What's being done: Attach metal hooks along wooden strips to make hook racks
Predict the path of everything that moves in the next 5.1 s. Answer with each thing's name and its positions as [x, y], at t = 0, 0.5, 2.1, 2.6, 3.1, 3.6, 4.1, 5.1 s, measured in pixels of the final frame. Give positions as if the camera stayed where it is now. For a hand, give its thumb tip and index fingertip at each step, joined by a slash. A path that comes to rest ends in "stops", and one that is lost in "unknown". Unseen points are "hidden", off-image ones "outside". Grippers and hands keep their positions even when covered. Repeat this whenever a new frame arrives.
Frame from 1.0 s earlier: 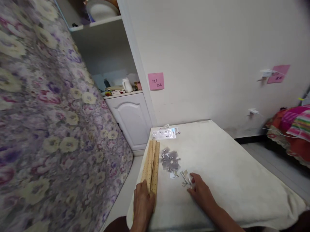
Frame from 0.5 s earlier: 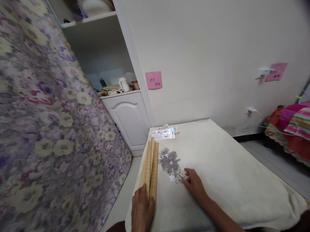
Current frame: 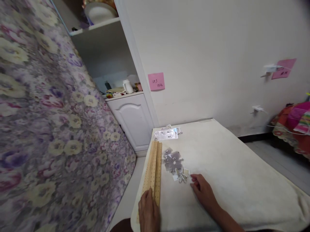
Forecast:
perforated wooden strip: [158, 173] [160, 172] [163, 176] [163, 176] [163, 176] [163, 176] [163, 176] [166, 183]
right hand: [194, 184]/[191, 177] [195, 184]/[191, 178] [214, 195]/[209, 187] [235, 160]/[224, 188] [239, 151]/[230, 176] [240, 152]/[230, 177] [207, 195]/[211, 202] [168, 212]/[166, 200]

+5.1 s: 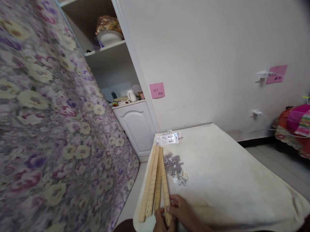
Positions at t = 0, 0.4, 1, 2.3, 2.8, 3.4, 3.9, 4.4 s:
perforated wooden strip: [164, 182] [177, 183] [213, 189] [207, 182] [211, 185] [206, 186] stops
right hand: [166, 209]/[165, 200] [200, 208]/[191, 198] [247, 191]/[238, 189] [259, 185]/[252, 181] [257, 187]/[254, 184] [232, 175]/[231, 173] [185, 182]/[181, 182] [182, 179]/[181, 180]

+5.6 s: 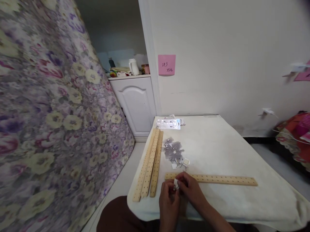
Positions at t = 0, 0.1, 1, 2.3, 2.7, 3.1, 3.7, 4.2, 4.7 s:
metal hook with white adhesive pad: [176, 184] [175, 185] [170, 176] [169, 176] [169, 175] [170, 175] [171, 175] [168, 176] [168, 176]
left hand: [178, 188]/[177, 189] [175, 188]/[175, 188] [169, 181]/[170, 180] [170, 180]/[172, 182] [170, 180]/[172, 182] [170, 181]/[171, 183] [171, 181]/[171, 180] [168, 184]/[171, 184] [173, 188]/[178, 193]
right hand: [178, 182]/[177, 181] [178, 182]/[177, 182] [173, 171]/[170, 173] [174, 175]/[170, 175] [174, 174]/[171, 177] [175, 176]/[170, 173] [199, 177]/[198, 172] [206, 185]/[202, 180] [195, 169]/[191, 166]

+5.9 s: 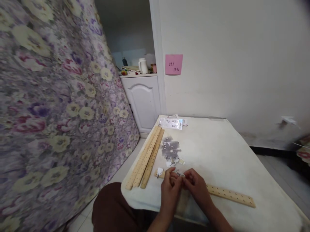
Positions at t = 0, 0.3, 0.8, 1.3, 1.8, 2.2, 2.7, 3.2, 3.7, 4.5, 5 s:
metal hook with white adhesive pad: [180, 174] [181, 179] [181, 185] [174, 181] [171, 176] stops
left hand: [180, 177]/[177, 170] [180, 177]/[177, 178] [178, 184]/[178, 186] [173, 188]/[173, 190] [170, 185]/[172, 185] [171, 185]/[173, 184] [171, 185]/[174, 182] [171, 184]/[174, 182] [172, 184]/[174, 182] [171, 184]/[173, 182] [170, 185]/[172, 184]
right hand: [182, 177]/[185, 179] [181, 181]/[184, 184] [181, 184]/[179, 179] [177, 178]/[173, 175] [174, 173]/[170, 172] stops

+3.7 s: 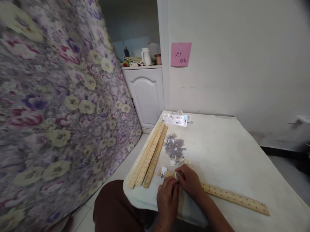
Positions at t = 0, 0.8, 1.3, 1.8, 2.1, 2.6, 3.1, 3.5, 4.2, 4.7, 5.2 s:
right hand: [179, 174]/[176, 173] [179, 175]/[177, 172] [180, 172]/[177, 172] [178, 176]/[177, 173] [178, 176]/[177, 173] [178, 175]/[177, 174] [179, 176]/[177, 172] [179, 176]/[177, 173] [179, 176]/[177, 173] [179, 174]/[177, 170] [194, 182]/[192, 176]

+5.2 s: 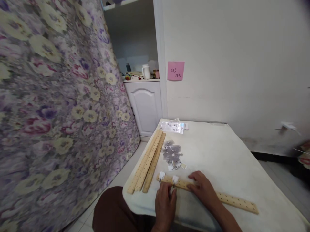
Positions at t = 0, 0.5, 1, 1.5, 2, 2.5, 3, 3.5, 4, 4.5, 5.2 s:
metal hook with white adhesive pad: hidden hidden hidden hidden [179, 166] [191, 176] [188, 179] stops
left hand: [174, 190]/[173, 188] [174, 192]/[173, 196] [174, 192]/[174, 196] [175, 193]/[174, 197] [175, 193]/[174, 197] [184, 199]/[184, 201] [187, 192]/[187, 192] [186, 190]/[188, 190] [186, 190]/[188, 189] [186, 190]/[189, 190] [186, 191]/[188, 192]
right hand: [191, 184]/[189, 179] [197, 192]/[194, 189] [195, 191]/[191, 186] [192, 179]/[190, 174] [183, 166]/[181, 165] [193, 176]/[190, 172] [191, 179]/[187, 176] [190, 179]/[187, 178] [190, 179]/[188, 178] [191, 181]/[188, 178] [190, 182]/[189, 179]

